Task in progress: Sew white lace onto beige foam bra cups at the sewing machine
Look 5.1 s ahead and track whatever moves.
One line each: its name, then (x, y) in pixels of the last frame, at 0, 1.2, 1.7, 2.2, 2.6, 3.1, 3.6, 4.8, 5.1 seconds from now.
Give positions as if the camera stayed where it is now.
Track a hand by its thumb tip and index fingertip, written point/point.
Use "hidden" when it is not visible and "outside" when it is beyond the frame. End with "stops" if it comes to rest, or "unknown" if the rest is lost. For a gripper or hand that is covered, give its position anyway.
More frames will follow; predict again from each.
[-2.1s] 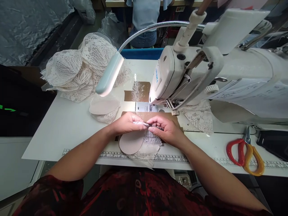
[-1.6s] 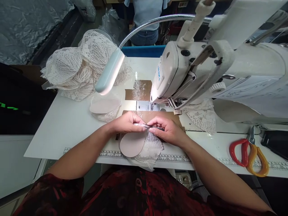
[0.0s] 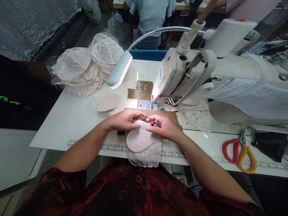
beige foam bra cup with white lace: (143, 143) (156, 138) (168, 152) stops
beige foam bra cup with white lace: (108, 103) (118, 111) (130, 124) (132, 129) (134, 133) stops
small dark thread snips: (153, 121) (160, 122) (161, 122) (150, 116) (153, 113) (148, 120) (147, 120) (150, 116) (150, 116)
left hand: (140, 126)/(148, 118) (127, 103)/(126, 93) (136, 111)/(135, 110) (141, 121)/(143, 109) (145, 122)/(141, 124) (146, 123)/(138, 127) (145, 124)/(137, 127) (142, 121)/(142, 121) (142, 119)/(143, 120)
right hand: (147, 127)/(147, 124) (159, 122)/(153, 120) (154, 125)/(150, 121) (143, 117)/(148, 123) (149, 115)/(144, 111) (148, 122)/(144, 120) (145, 121)/(145, 122) (144, 117)/(144, 121) (150, 114)/(144, 113)

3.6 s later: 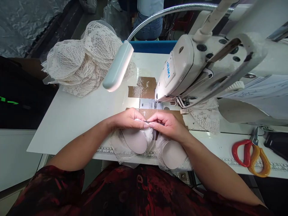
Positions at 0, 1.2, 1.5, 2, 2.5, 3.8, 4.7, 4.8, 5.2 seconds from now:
beige foam bra cup with white lace: (136, 139) (136, 137) (136, 136) (137, 137) (137, 139) (142, 138) (148, 125) (148, 124) (148, 117)
small dark thread snips: (151, 122) (154, 118) (154, 117) (148, 120) (151, 122) (156, 120) (160, 120) (160, 119) (157, 118)
left hand: (149, 128)/(139, 130) (145, 124)/(144, 123) (145, 122)/(146, 122) (147, 123)/(144, 124) (146, 124)/(142, 126) (145, 125)/(142, 126) (153, 120)/(153, 112) (153, 121)/(153, 111) (151, 114)/(152, 109)
right hand: (149, 124)/(148, 124) (147, 119)/(147, 123) (154, 116)/(147, 114) (148, 121)/(146, 120) (146, 125)/(145, 121) (150, 122)/(156, 123) (161, 121)/(156, 119) (161, 121)/(155, 118) (161, 119)/(155, 114)

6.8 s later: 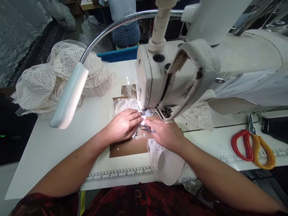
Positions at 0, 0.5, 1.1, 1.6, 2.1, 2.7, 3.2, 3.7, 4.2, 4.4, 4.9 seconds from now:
beige foam bra cup with white lace: (171, 166) (171, 166) (170, 165) (145, 164) (41, 77) (72, 61) stops
beige foam bra cup with white lace: (128, 114) (128, 113) (124, 112) (111, 144) (10, 101) (45, 94) (37, 87) stops
small dark thread snips: (148, 128) (147, 128) (182, 143) (155, 160) hidden hidden (214, 125) (245, 178) (237, 177) (250, 174) (257, 173)
beige foam bra cup with white lace: hidden hidden hidden hidden hidden hidden hidden (221, 147) (207, 130) (213, 131) hidden
chain of lace and mesh cup pieces: (198, 116) (198, 116) (198, 116) (198, 116) (198, 116) (198, 116) (198, 116) (198, 116) (203, 142) (219, 138) (220, 135)
left hand: (140, 125)/(144, 121) (138, 124)/(143, 120) (136, 123)/(140, 114) (99, 144)/(104, 139) outside (55, 98)/(37, 79) (80, 133)/(77, 115) (191, 175)/(186, 149) (198, 121)/(196, 122) (202, 115)/(198, 118) outside
right hand: (152, 129)/(144, 120) (152, 129)/(144, 120) (171, 147)/(174, 141) (150, 149)/(148, 147) (34, 100)/(27, 94) (125, 125)/(109, 120) (208, 123)/(205, 122) (226, 165)/(225, 165) (212, 159)/(208, 158) (221, 155)/(219, 157) (229, 156)/(220, 152)

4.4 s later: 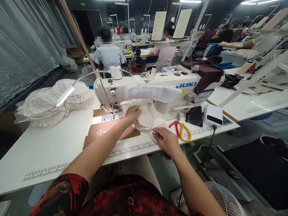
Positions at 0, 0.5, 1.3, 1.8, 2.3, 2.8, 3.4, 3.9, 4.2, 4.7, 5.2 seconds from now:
small dark thread snips: (158, 136) (162, 133) (107, 149) (81, 156) (100, 141) (137, 130) (142, 132) stops
beige foam bra cup with white lace: (145, 118) (120, 144) (50, 161) (48, 160) (57, 148) (77, 132) (81, 147) (71, 158) (68, 160) (87, 167) (83, 179)
beige foam bra cup with white lace: hidden (107, 173) (53, 193) (40, 200) (33, 189) (28, 156) (28, 156) (28, 156) (28, 156) (28, 156) (34, 144)
left hand: (141, 111)/(139, 113) (110, 158)/(119, 161) (66, 172)/(80, 149) (62, 177)/(71, 168) (57, 163)/(74, 143) (77, 147)/(81, 132) (84, 163)/(90, 159) (75, 148)/(82, 151) (56, 149)/(70, 147) (67, 149)/(74, 151) (60, 157)/(62, 143)
right hand: (156, 135)/(156, 137) (158, 133)/(156, 134) (99, 155)/(99, 152) (69, 161)/(74, 166) (90, 141)/(90, 142) (128, 134)/(129, 128) (87, 145)/(93, 132) (84, 154)/(85, 135) (106, 153)/(111, 155) (90, 158)/(92, 152) unknown

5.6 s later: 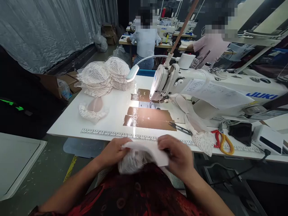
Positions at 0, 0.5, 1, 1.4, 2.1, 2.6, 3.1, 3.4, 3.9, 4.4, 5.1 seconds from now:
beige foam bra cup with white lace: (140, 156) (138, 142) (139, 121) (140, 112) (141, 111) (137, 118) (137, 118) (137, 117) (140, 115) (131, 91) (146, 108)
left hand: (133, 148)/(137, 149) (139, 143)/(143, 129) (137, 123)/(138, 130) (124, 109)/(138, 117) (126, 132)/(124, 132) (137, 125)/(136, 126) (136, 120)/(138, 123) (137, 116)/(137, 125) (143, 119)/(140, 123) (129, 96)/(126, 100) (150, 112)/(152, 115)
right hand: (156, 150)/(157, 151) (139, 150)/(141, 149) (144, 122)/(142, 121) (148, 117)/(148, 124) (147, 116)/(149, 120) (140, 121)/(141, 124) (139, 120)/(140, 124) (141, 118)/(141, 118) (143, 116)/(145, 121) (160, 112)/(158, 114) (155, 115)/(151, 118)

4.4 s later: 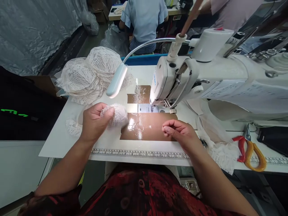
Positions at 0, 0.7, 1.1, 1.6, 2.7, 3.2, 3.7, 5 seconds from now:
beige foam bra cup with white lace: (116, 116) (144, 123) (143, 113) (141, 108) (108, 124) (108, 124) (92, 130) (92, 124)
beige foam bra cup with white lace: (76, 125) (76, 125) (76, 125) (76, 125) (85, 122) (119, 156) (219, 151) (138, 145)
left hand: (119, 110)/(116, 116) (151, 123)/(154, 124) (150, 116)/(153, 114) (149, 113)/(152, 111) (80, 114)/(77, 113) (96, 152)/(101, 153) (112, 134)/(109, 119) (128, 146)/(128, 145)
right hand: (163, 127)/(161, 127) (158, 124)/(153, 126) (159, 119)/(152, 115) (160, 121)/(152, 115) (156, 118)/(152, 114) (131, 155)/(124, 132) (182, 150)/(170, 152) (149, 136)/(148, 142)

